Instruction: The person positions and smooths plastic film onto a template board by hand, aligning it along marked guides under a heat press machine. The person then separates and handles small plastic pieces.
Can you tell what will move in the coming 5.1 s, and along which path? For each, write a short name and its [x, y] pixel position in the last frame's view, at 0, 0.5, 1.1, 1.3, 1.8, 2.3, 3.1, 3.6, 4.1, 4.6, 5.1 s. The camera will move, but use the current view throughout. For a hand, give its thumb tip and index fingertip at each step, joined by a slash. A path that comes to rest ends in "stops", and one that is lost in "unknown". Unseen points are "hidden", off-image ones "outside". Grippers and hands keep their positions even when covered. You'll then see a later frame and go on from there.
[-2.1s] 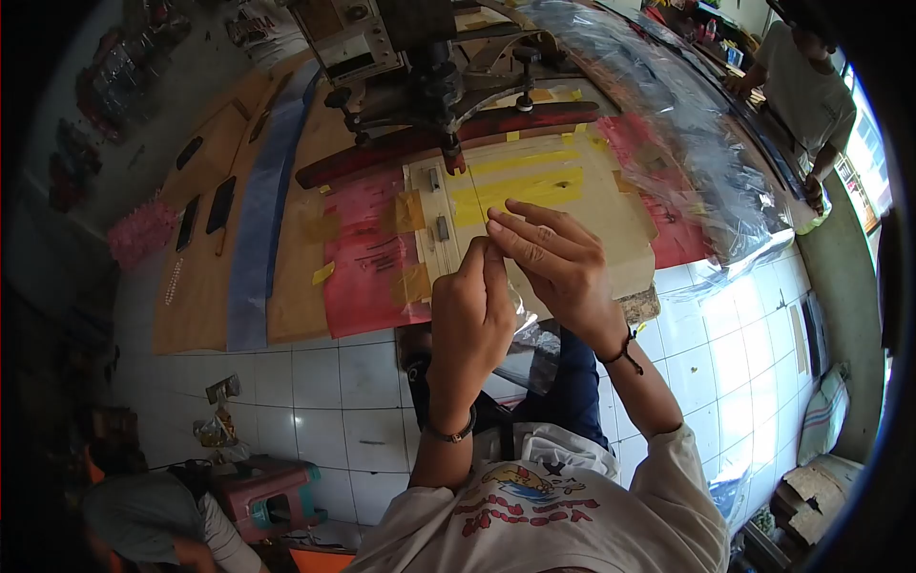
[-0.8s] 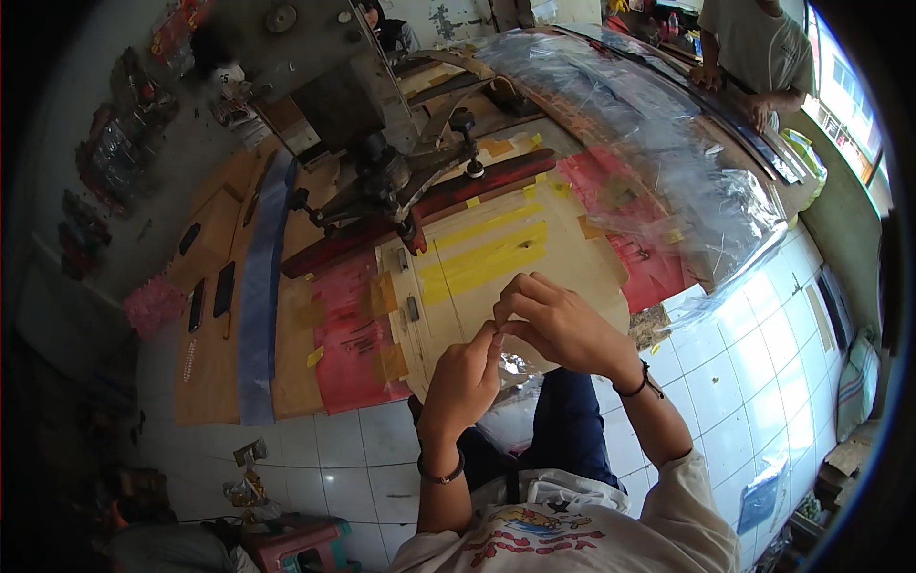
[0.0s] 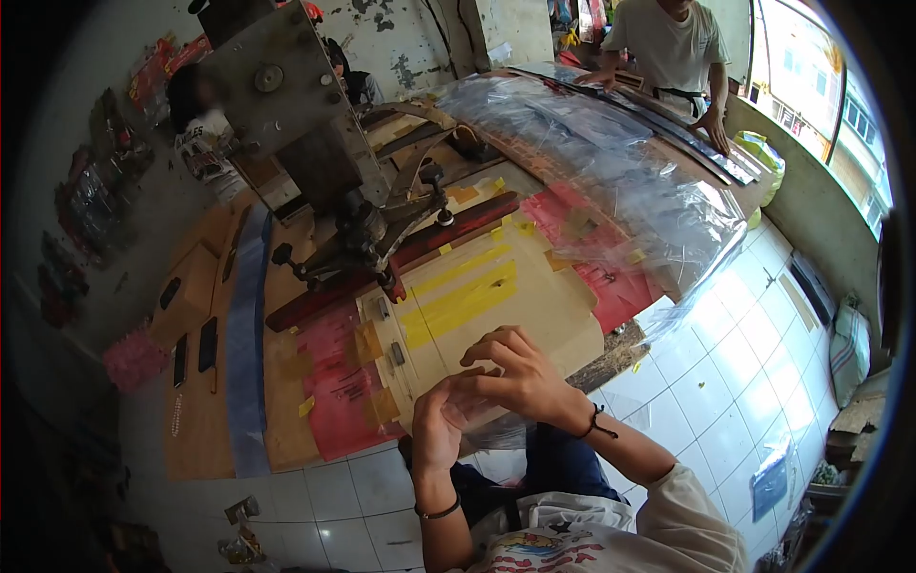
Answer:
clear plastic film sheet: [494, 444] [502, 430] [484, 481] [481, 508] [500, 510] [447, 528] [439, 461] [589, 432] [583, 430] [440, 496] [492, 415]
left hand: [437, 378]/[470, 364] [234, 490]/[228, 466] [147, 570]/[152, 562] outside outside [210, 511]/[230, 535] [487, 444]/[499, 435] [639, 493]/[650, 482] [504, 479]/[497, 463] [291, 531]/[314, 492] [480, 394]/[496, 393]
right hand: [479, 392]/[468, 384] [798, 305]/[791, 288] unknown

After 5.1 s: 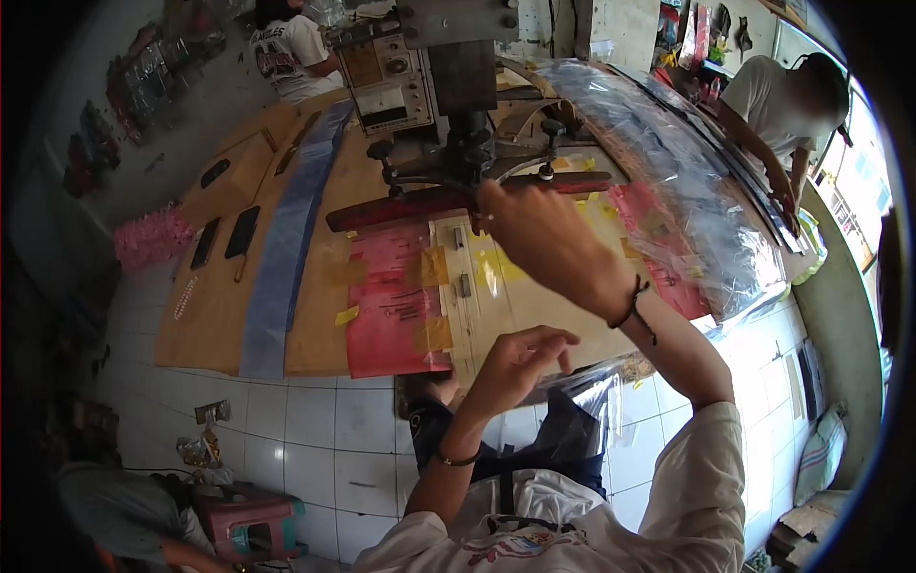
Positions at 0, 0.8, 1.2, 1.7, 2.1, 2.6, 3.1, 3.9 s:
clear plastic film sheet: [565, 365] [554, 344] [533, 347] [520, 343] [517, 331] [512, 331] stops
left hand: [559, 342]/[568, 346] [520, 358]/[516, 325] [506, 351]/[507, 320] [500, 357]/[495, 332] [486, 360]/[482, 336] stops
right hand: [494, 223]/[504, 205] [512, 288]/[495, 262] [505, 300]/[498, 264] [491, 273]/[483, 242] [483, 269]/[480, 238] [481, 264]/[478, 236] [471, 239]/[472, 223] [493, 261]/[488, 236]

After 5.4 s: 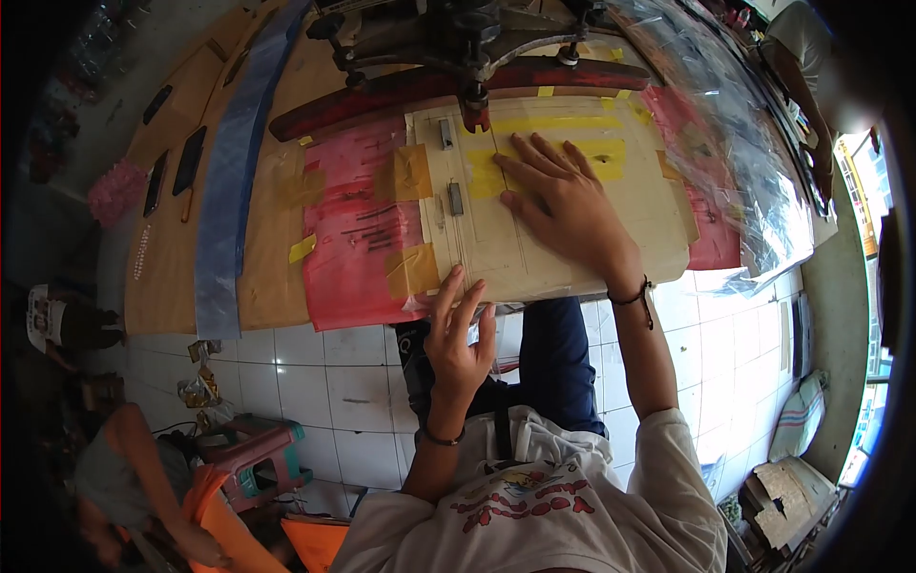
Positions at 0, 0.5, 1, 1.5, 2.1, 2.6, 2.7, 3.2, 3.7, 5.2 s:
clear plastic film sheet: [527, 261] [525, 260] [520, 257] [519, 257] [520, 255] [518, 259] [517, 263] [523, 287] [528, 281] [523, 271]

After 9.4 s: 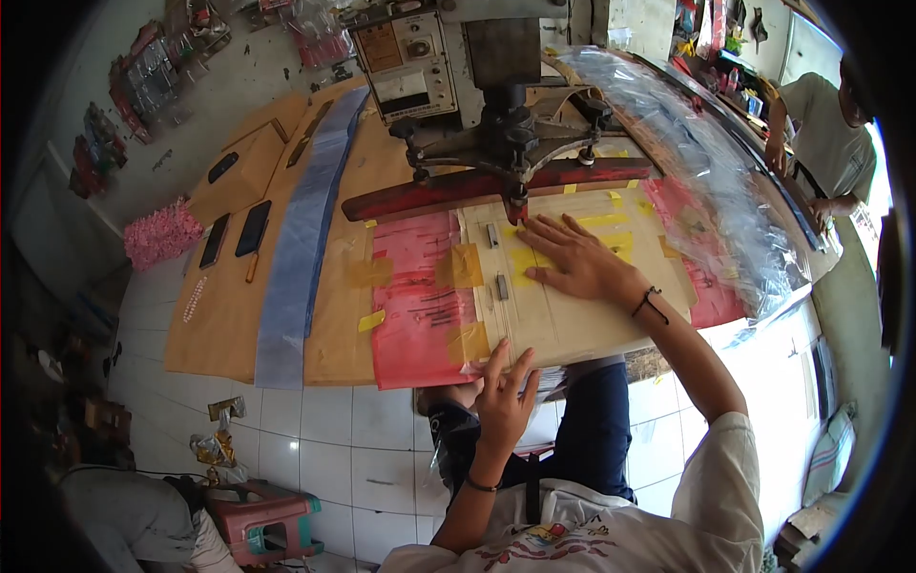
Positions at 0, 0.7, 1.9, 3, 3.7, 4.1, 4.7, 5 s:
right hand: [533, 271]/[526, 226] [542, 237]/[546, 223] [531, 287]/[522, 240] [554, 287]/[543, 252] [546, 283]/[539, 248] [552, 292]/[546, 260] [554, 289]/[547, 260] [556, 293]/[549, 269]

